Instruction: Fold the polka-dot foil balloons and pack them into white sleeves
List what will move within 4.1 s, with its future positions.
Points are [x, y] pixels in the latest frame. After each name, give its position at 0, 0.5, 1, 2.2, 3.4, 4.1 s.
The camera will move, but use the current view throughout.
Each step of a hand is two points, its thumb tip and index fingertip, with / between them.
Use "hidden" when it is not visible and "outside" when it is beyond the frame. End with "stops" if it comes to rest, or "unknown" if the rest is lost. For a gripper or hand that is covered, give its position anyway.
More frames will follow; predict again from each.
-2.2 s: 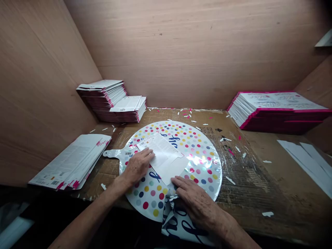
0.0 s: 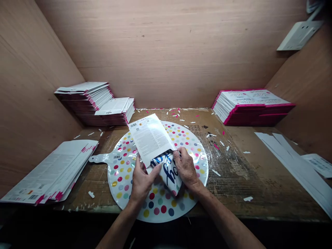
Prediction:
polka-dot foil balloon: [167, 170] [164, 189] hidden hidden hidden hidden
white paper sleeve: [151, 140] [146, 147] [161, 157] [178, 184] [180, 179] [162, 163]
left hand: [159, 163]/[148, 152] [147, 166]/[161, 159] [153, 163]/[176, 161] [179, 177]/[181, 167] [173, 199]/[171, 202] [163, 174]/[161, 170]
right hand: [177, 150]/[175, 152] [174, 198]/[163, 186] [158, 176]/[160, 171] [177, 194]/[181, 194] [187, 197]/[186, 198] [167, 182]/[167, 178]

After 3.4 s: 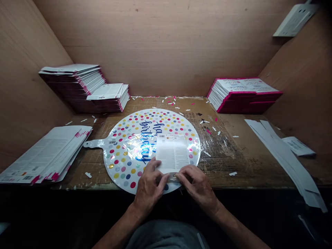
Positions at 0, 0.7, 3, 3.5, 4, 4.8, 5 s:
white paper sleeve: [173, 156] [158, 142] [107, 91] stops
polka-dot foil balloon: [150, 147] [150, 147] [150, 147] [144, 139] [145, 142] [146, 138] [147, 140]
left hand: [166, 175]/[164, 179] [157, 152]/[155, 151] [97, 97]/[98, 104] [139, 171]/[136, 158] [132, 165]/[132, 151] [107, 139]/[107, 136] [101, 140]/[101, 139]
right hand: [179, 173]/[178, 174] [160, 160]/[161, 157] unknown

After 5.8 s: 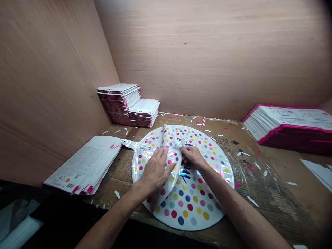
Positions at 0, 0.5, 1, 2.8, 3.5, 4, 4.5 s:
polka-dot foil balloon: [184, 174] [197, 178] [194, 175] [200, 146] [197, 147] [194, 146] [236, 142]
left hand: [174, 162]/[169, 151] [205, 177]/[198, 162] [197, 191]/[187, 200] [179, 146]/[177, 148] [189, 144]/[184, 135] [185, 137]/[178, 132] [188, 129]/[183, 131]
right hand: [179, 147]/[180, 154] [204, 161]/[201, 155] [211, 198]/[213, 174] [214, 146]/[219, 151] [218, 153]/[223, 146] [219, 156]/[209, 153] [277, 171]/[265, 161]

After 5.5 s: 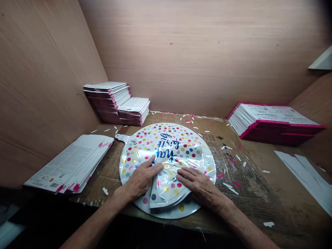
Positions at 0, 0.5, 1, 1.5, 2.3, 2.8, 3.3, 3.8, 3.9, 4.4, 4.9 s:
polka-dot foil balloon: [174, 176] [173, 155] [172, 152] [171, 165] [170, 152] [166, 151] [169, 174] [177, 188] [179, 188] [193, 199] [190, 231]
white paper sleeve: [72, 162] [72, 162] [72, 162] [72, 162] [72, 162] [72, 162] [72, 162] [75, 163] [77, 163] [132, 142] [172, 161]
left hand: [147, 178]/[165, 168] [156, 161]/[156, 155] [163, 159]/[164, 149] [159, 166]/[174, 162] [161, 154]/[157, 146] [165, 162]/[158, 150] [164, 152]/[161, 150] [87, 162]/[79, 164] [83, 165]/[79, 168] [115, 157]/[119, 154] [169, 173]/[168, 170]
right hand: [186, 186]/[176, 178] [181, 154]/[185, 160] [176, 151]/[181, 150] [172, 179]/[166, 176] [180, 152]/[183, 157] [172, 146]/[177, 143] [169, 169]/[171, 162] [174, 168]/[180, 175] [176, 168]/[180, 175] [194, 180]/[192, 185] [184, 201]/[178, 197]

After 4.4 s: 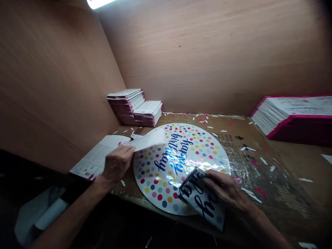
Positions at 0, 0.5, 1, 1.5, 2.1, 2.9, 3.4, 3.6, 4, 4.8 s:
polka-dot foil balloon: [202, 198] [200, 230] [197, 193] [197, 181] [194, 181] hidden hidden hidden hidden hidden
white paper sleeve: [145, 140] [184, 160] [181, 154] [180, 149] [182, 144] [183, 155] [186, 170] [188, 177] [195, 186] [203, 193]
left hand: [130, 153]/[134, 151] [179, 171]/[178, 169] [178, 170]/[177, 173] [184, 167]/[183, 167] [186, 162]/[176, 152] [173, 161]/[205, 164] [176, 164]/[184, 185] [181, 167]/[176, 168] [197, 184]/[199, 172] [206, 198]/[210, 184]
right hand: [203, 179]/[202, 184] [194, 199]/[188, 195] [200, 179]/[195, 176] [203, 163]/[202, 165] [202, 163]/[203, 158] [186, 183]/[182, 172] [195, 212]/[189, 197] [203, 222]/[197, 208] [216, 212]/[211, 205] [213, 214]/[209, 211]

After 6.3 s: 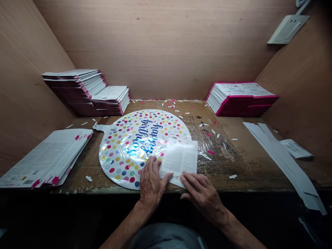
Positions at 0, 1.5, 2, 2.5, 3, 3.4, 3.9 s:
white paper sleeve: [179, 161] [110, 95] stops
polka-dot foil balloon: [145, 145] [145, 145] [153, 147] [157, 149] [157, 148] [156, 153] [163, 154]
left hand: [169, 172]/[162, 165] [62, 89]/[59, 96] [107, 160]/[107, 168] [113, 160]/[113, 169] [109, 138]/[106, 137] [132, 148]/[129, 156] [159, 165]/[157, 149]

